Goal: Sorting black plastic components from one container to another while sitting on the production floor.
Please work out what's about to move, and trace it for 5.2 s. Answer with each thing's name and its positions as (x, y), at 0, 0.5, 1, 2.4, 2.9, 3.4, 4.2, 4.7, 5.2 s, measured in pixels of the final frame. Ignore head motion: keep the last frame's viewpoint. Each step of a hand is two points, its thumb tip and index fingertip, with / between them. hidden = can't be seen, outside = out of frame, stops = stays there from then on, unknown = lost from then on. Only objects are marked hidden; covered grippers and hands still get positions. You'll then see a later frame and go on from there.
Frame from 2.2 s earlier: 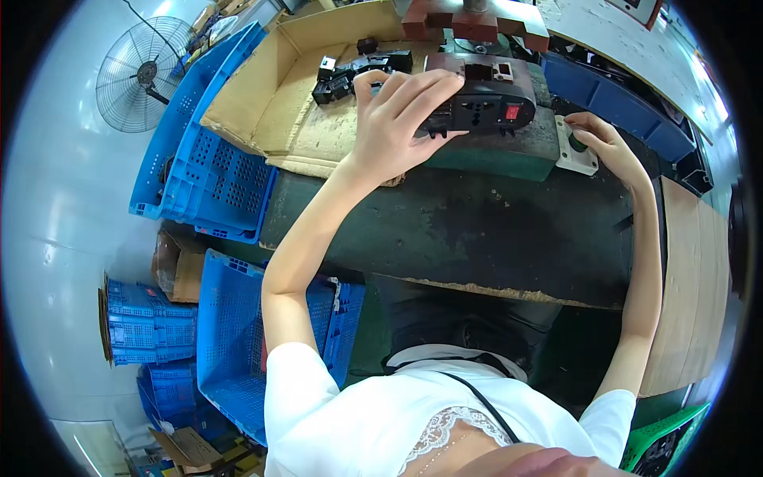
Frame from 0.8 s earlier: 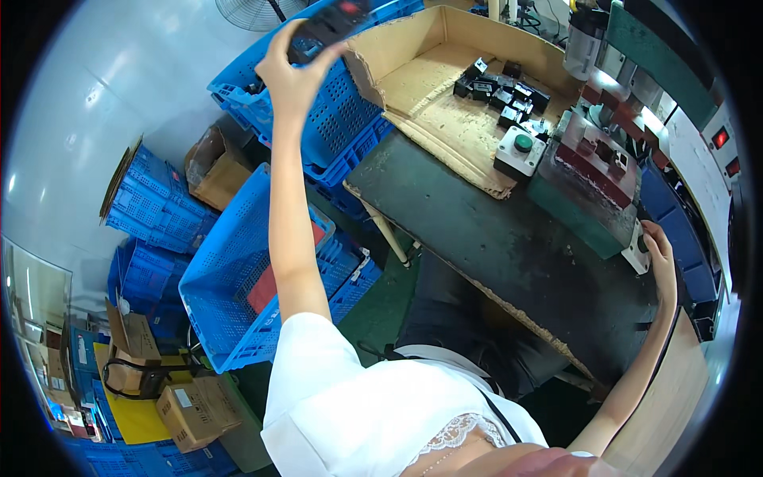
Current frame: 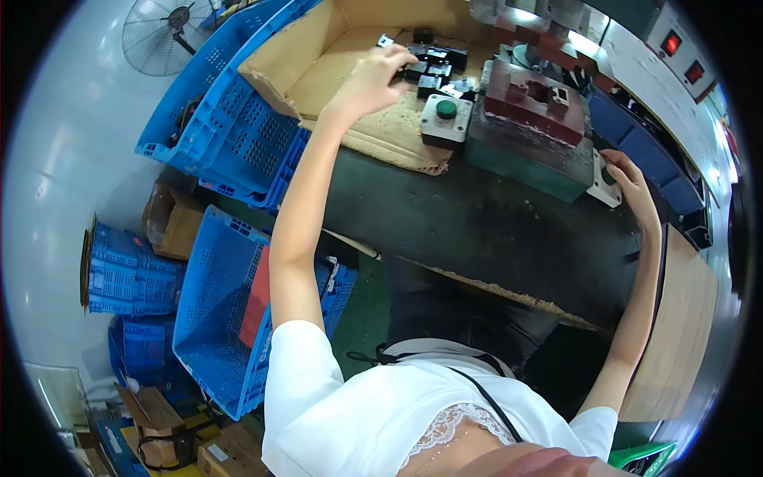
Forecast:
green plastic basket: (641, 459) (641, 459) (641, 459) (603, 475) (625, 472) (655, 449) (695, 398) hidden hidden
pile of black plastic frames: (635, 471) (635, 471) (635, 471) (601, 474) (624, 470) (653, 447) (698, 378) (696, 358) (693, 359)
left hand: (404, 84)/(412, 61) (421, 65)/(426, 57) (428, 73)/(428, 75) (539, 201)/(540, 192) (665, 352)/(685, 335) (655, 342)/(669, 328) (656, 336)/(674, 311) (656, 345)/(681, 315) (655, 367)/(682, 314)
right hand: (610, 166)/(601, 155) (605, 163)/(598, 153) (650, 198)/(645, 204) outside unknown

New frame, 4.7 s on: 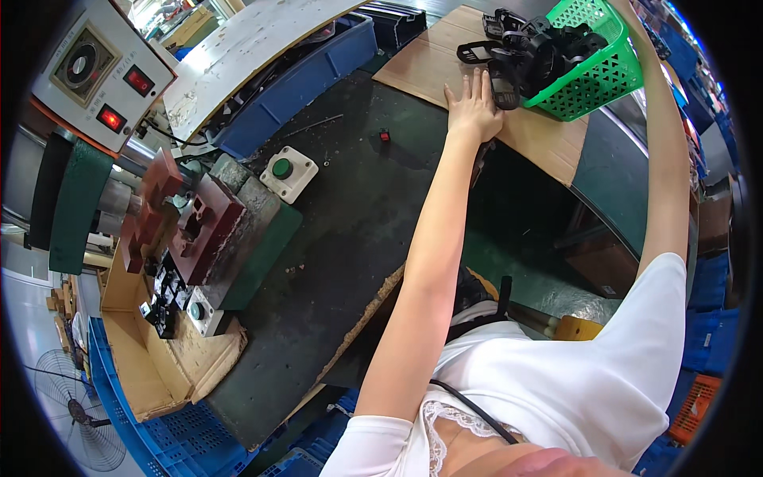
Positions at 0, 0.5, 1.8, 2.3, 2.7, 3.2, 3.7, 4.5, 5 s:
green plastic basket: (584, 60) (590, 62) (588, 48) (551, 44) (556, 44) (561, 37) (602, 53) (537, 50) (573, 34)
pile of black plastic frames: (531, 57) (533, 58) (528, 53) (481, 47) (490, 42) (493, 45) (541, 44) (483, 60) (483, 60)
left hand: (505, 109)/(481, 69) (527, 115)/(480, 68) (532, 115)/(481, 53) (521, 118)/(524, 71) (529, 111)/(516, 58) (521, 110)/(506, 58) (574, 110)/(561, 58) unknown

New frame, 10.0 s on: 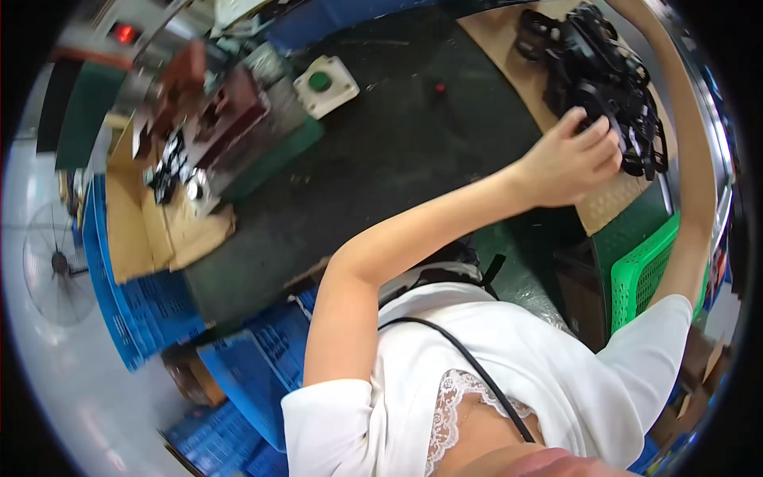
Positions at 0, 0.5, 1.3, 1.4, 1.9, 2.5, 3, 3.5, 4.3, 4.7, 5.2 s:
yellow wooden chair with metal frame: (496, 300) (496, 300) (337, 277) (341, 289) (386, 332) (403, 326) (445, 294) (423, 281) (427, 358) stops
left hand: (596, 173)/(611, 154) (370, 301)/(359, 277) (360, 267)/(362, 256) (359, 273)/(361, 264) (364, 297)/(371, 298) (392, 284)/(401, 279) (418, 277)/(424, 277) (399, 314)/(404, 307) (332, 315)/(321, 309) (369, 293)/(352, 286) (362, 311)/(337, 305)
right hand: outside (338, 323)/(338, 322) unknown

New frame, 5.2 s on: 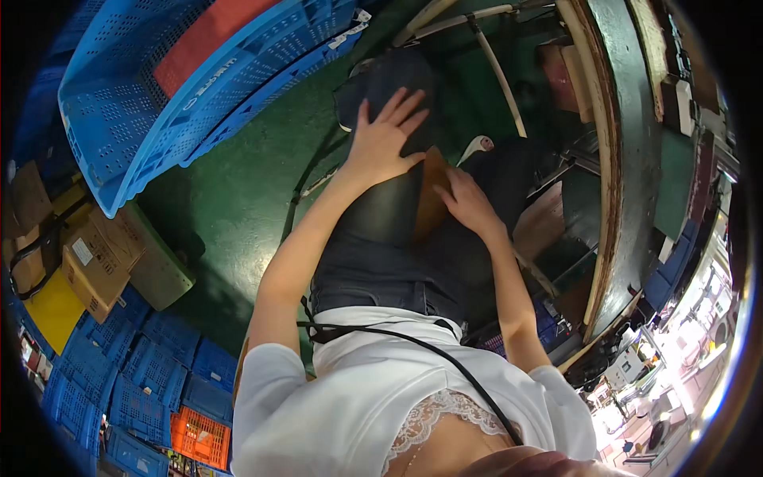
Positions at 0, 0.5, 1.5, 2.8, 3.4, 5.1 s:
right hand: (438, 188)/(442, 170) (408, 160)/(407, 153) (427, 164)/(426, 148) (421, 165)/(419, 151) (424, 160)/(422, 146) (430, 92)/(432, 94)

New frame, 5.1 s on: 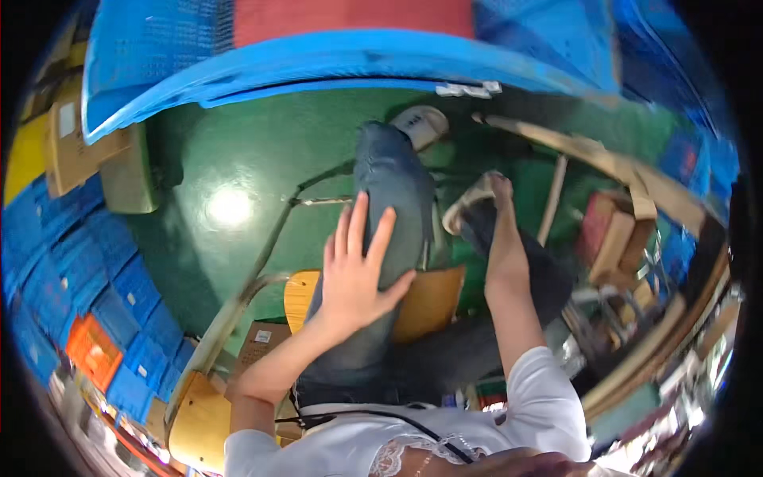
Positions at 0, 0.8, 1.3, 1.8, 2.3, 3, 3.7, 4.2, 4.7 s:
black plastic frame: hidden hidden hidden hidden hidden (499, 325) outside hidden hidden
right hand: (491, 173)/(490, 174) (492, 129)/(492, 122) (498, 138)/(499, 138) (505, 145)/(508, 152) (498, 135)/(501, 145) (491, 345)/(509, 353) outside (521, 465)/(520, 458) outside/(544, 475)

